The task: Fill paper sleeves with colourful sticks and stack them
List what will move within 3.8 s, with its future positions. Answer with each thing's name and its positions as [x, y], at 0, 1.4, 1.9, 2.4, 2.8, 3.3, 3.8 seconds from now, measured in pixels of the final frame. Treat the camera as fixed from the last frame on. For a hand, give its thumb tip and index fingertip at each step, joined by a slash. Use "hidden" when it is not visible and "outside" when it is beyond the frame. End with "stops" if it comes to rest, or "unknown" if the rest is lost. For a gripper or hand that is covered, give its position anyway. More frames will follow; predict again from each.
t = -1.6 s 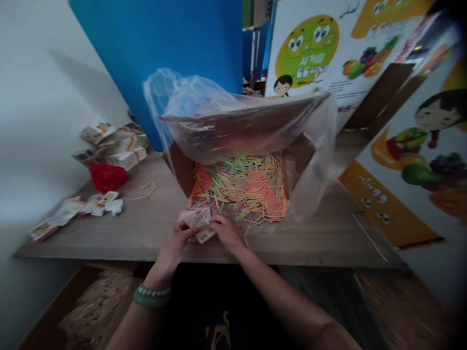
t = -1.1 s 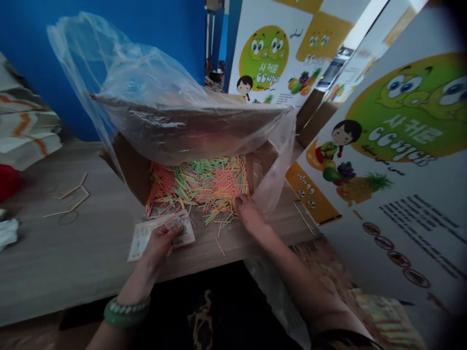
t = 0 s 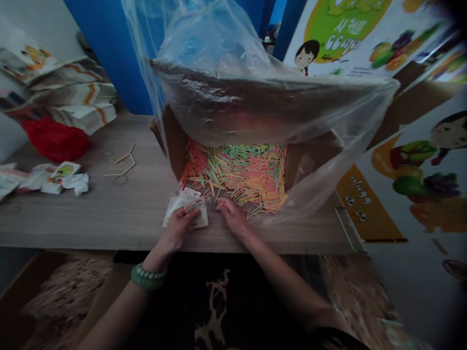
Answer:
printed paper sleeve: [198, 214] hidden [226, 207] [221, 207] [219, 206] [216, 208] [219, 213]
bunch of pink sticks: [220, 203] [228, 196] [232, 197] [227, 198] [227, 195] [226, 198] [221, 202]
right hand: [222, 206]/[217, 202] [224, 196]/[224, 198] [239, 189]/[239, 190] [233, 190]/[235, 193] [234, 188]/[235, 191] [231, 191]/[233, 193] [220, 196]/[221, 198]

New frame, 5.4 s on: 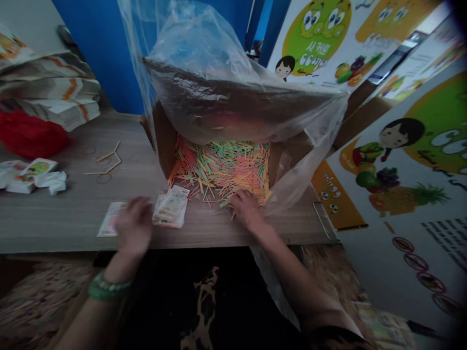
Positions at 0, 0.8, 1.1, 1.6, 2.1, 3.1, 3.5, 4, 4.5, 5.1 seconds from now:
printed paper sleeve: hidden hidden hidden hidden hidden [159, 197] [176, 201] [174, 206] [192, 200] [191, 200]
small stack of empty sleeves: [171, 207] [171, 207] [171, 207] [171, 207] [171, 207] [171, 207] [177, 214] [161, 211] stops
bunch of colourful sticks: hidden hidden hidden [244, 178] [209, 193] [211, 190] [202, 194] [197, 196] [207, 193] [205, 193]
right hand: [234, 204]/[230, 202] [237, 191]/[235, 187] [237, 189]/[235, 186] [244, 185]/[242, 181] [209, 190]/[209, 192] [204, 189]/[207, 193] [199, 195]/[198, 195] [196, 201]/[191, 199] [201, 195]/[202, 197] [196, 194]/[197, 197]

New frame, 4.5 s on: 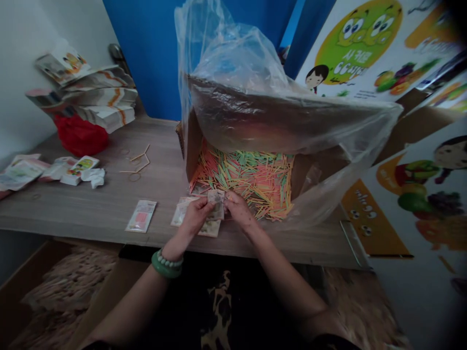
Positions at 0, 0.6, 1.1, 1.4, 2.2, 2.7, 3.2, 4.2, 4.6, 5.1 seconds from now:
printed paper sleeve: [215, 205] [213, 206] [214, 210] [212, 212] [217, 211] [213, 207] [196, 207] [156, 213] stops
printed paper sleeve: hidden hidden hidden hidden hidden hidden hidden [215, 211] [223, 220] [219, 219]
bunch of colourful sticks: [228, 199] [226, 199] [236, 195] [242, 197] [225, 200] [218, 204] hidden hidden hidden hidden
left hand: [219, 201]/[220, 204] [217, 199]/[217, 204] [219, 205]/[216, 211] [219, 209]/[205, 218] [227, 210]/[217, 219] [210, 203]/[217, 204] [194, 203]/[197, 202] [220, 212]/[219, 211] [227, 213]/[221, 213] [224, 214]/[219, 215]
right hand: [222, 200]/[223, 203] [218, 199]/[218, 202] [235, 189]/[236, 192] [244, 183]/[244, 188] [222, 191]/[223, 197] [218, 205]/[217, 207] [211, 207]/[211, 213] [218, 215]/[215, 219] [282, 212]/[279, 209] [280, 203]/[275, 199]

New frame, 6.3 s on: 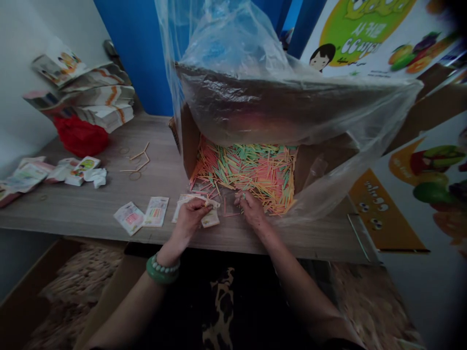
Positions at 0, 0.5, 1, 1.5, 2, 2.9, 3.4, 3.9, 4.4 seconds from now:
bunch of orange and green sticks: [240, 198] [228, 191] [232, 196] [230, 196] [226, 193] [223, 199] [222, 202] [222, 201] [225, 200]
left hand: [214, 206]/[206, 213] [217, 209]/[203, 216] [214, 209]/[205, 216] [212, 208]/[208, 211] [218, 212]/[210, 215] [223, 214]/[213, 215] [221, 210]/[214, 213] [219, 205]/[219, 215] [217, 203]/[221, 209]
right hand: [239, 198]/[237, 199] [230, 181]/[227, 185] [236, 186]/[234, 190] [233, 188]/[230, 192] [228, 185]/[225, 189] [226, 189]/[225, 192] [225, 194]/[223, 198] [223, 192]/[224, 196] [228, 193]/[229, 196]

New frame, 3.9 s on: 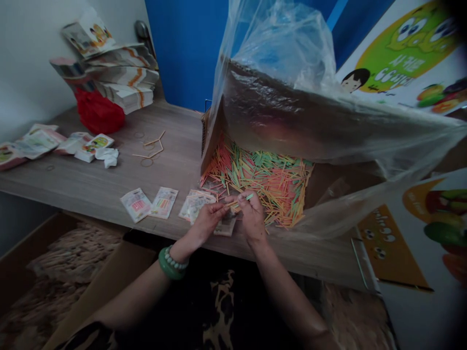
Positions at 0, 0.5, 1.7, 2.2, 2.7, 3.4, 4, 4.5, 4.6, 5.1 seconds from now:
printed paper sleeve: [225, 221] [226, 219] [226, 231] [218, 227] [222, 228] [222, 222] [220, 214] [132, 209] [143, 201] [144, 193]
left hand: [232, 208]/[229, 217] [231, 206]/[232, 212] [234, 222]/[230, 229] [223, 219]/[210, 226] [225, 222]/[217, 228] [231, 212]/[233, 217] [222, 210]/[224, 212] [132, 203]/[137, 208] [140, 191]/[145, 196] [141, 184]/[138, 177]
right hand: [239, 196]/[239, 200] [243, 197]/[243, 200] [238, 203]/[240, 201] [235, 207]/[232, 206] [246, 196]/[245, 199] [227, 208]/[225, 204] [222, 215]/[223, 219] [187, 226]/[178, 225] [164, 224]/[162, 217] [192, 222]/[193, 214]

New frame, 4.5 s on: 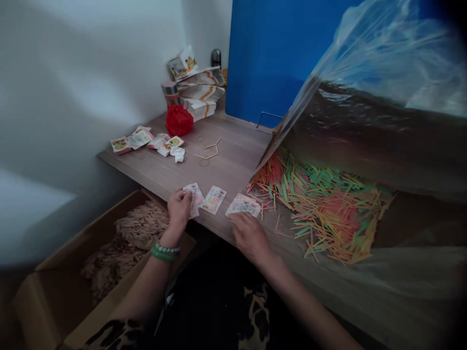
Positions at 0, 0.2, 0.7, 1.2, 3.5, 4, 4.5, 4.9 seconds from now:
printed paper sleeve: [192, 198] [199, 193] [201, 187] stops
printed paper sleeve: hidden hidden hidden hidden [293, 228] [272, 219] [272, 224] [272, 228]
bunch of green and pink sticks: hidden hidden hidden hidden hidden [286, 214] [293, 215] [306, 213]
left hand: [191, 193]/[193, 198] [197, 185]/[199, 190] [200, 180]/[197, 173] [246, 209]/[236, 220] [301, 222]/[301, 226] [283, 214]/[277, 211] unknown
right hand: [233, 225]/[224, 222] [212, 218]/[211, 211] [235, 223]/[237, 216] [248, 221]/[244, 217] [276, 210]/[276, 205] [280, 212]/[277, 210] [291, 210]/[287, 213] [311, 202]/[304, 206]

